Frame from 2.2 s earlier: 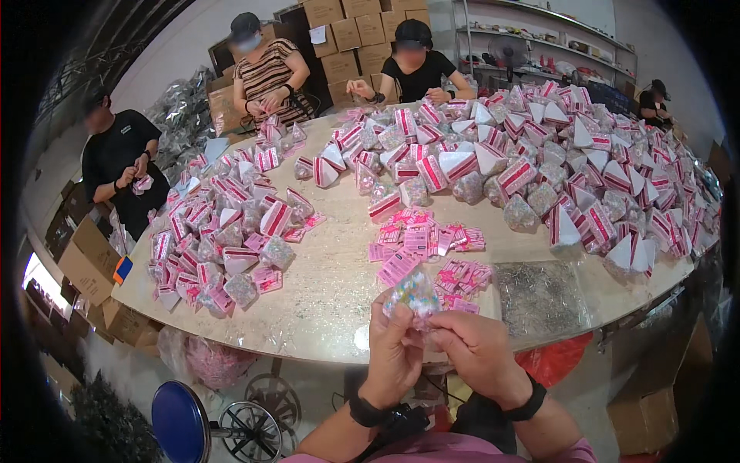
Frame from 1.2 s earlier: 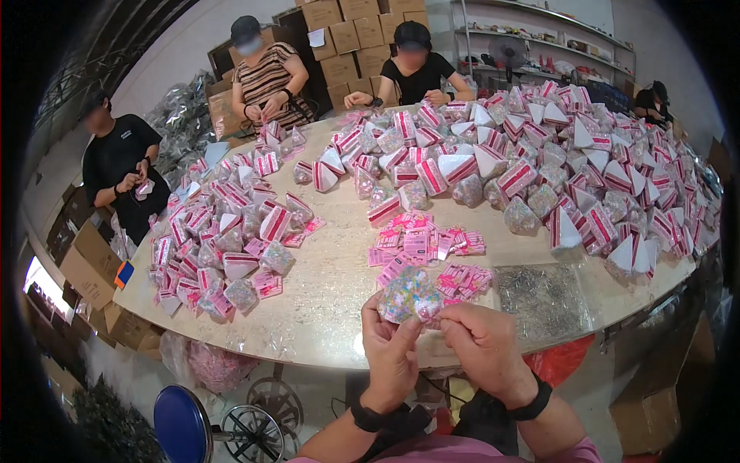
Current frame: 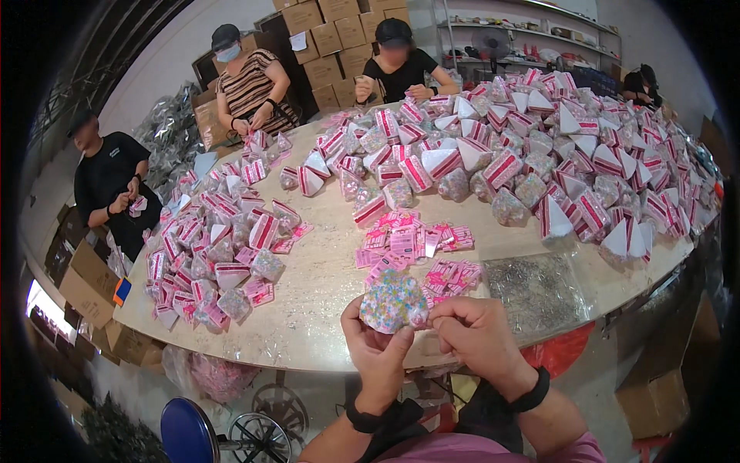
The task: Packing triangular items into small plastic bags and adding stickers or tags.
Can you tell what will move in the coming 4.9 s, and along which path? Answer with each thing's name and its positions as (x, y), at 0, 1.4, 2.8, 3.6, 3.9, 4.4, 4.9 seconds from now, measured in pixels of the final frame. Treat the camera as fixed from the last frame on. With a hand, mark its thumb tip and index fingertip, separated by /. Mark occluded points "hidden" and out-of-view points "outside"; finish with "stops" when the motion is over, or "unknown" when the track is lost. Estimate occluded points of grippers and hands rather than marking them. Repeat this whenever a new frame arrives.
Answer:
pink paper tag: hidden hidden (399, 309) (383, 301) (390, 306) (390, 304) (420, 329)
small metal pin: hidden hidden hidden (531, 275) (531, 279) (491, 293) (473, 300)
left hand: (411, 327)/(366, 295) (414, 320)/(371, 283) (398, 333)/(389, 297) (363, 284)/(370, 285) (371, 290)/(386, 290) (381, 290)/(390, 282) (405, 312)/(415, 305)
right hand: (440, 321)/(430, 325) (433, 313)/(436, 310) (525, 303)/(526, 298) (534, 279)/(533, 276) (531, 282)/(532, 280) (503, 295)/(497, 294) (476, 302)/(474, 299)

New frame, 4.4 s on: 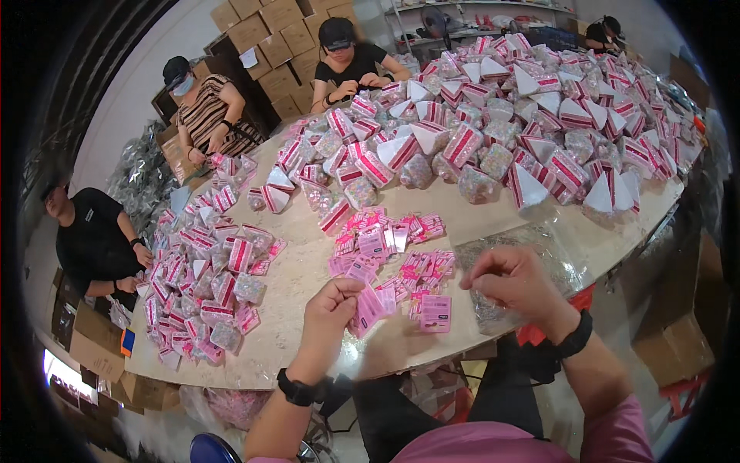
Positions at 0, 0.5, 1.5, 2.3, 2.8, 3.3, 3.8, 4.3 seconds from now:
pink paper tag: (367, 309) (398, 331) (427, 346) (450, 385) (457, 394) hidden hidden hidden
small metal pin: (466, 282) (447, 292) (412, 310) hidden hidden hidden hidden hidden
left hand: (355, 297)/(362, 287) (379, 317)/(389, 307) (409, 315)/(399, 314) (403, 374)/(408, 326) (402, 376)/(399, 360) (436, 364)/(431, 370) (481, 306)/(474, 307) (512, 185)/(530, 178)
right hand: (479, 282)/(472, 282) (451, 294)/(449, 292) (424, 304)/(421, 308) (411, 353)/(410, 357) (417, 363)/(416, 367) (443, 376)/(447, 355) (502, 352)/(502, 339) (539, 344)/(539, 331)

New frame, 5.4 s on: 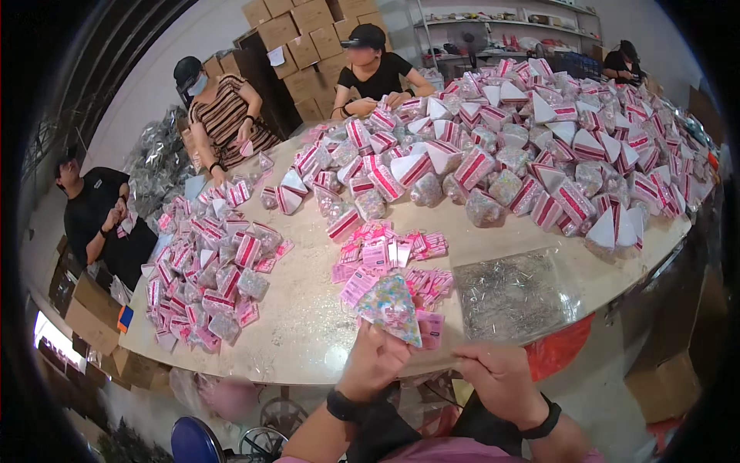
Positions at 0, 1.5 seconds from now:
triangular bag of colorful beads: (390, 308) (379, 319)
left hand: (370, 320)/(402, 296) (399, 347)/(377, 306)
right hand: (460, 366)/(455, 351) (427, 344)/(422, 332)

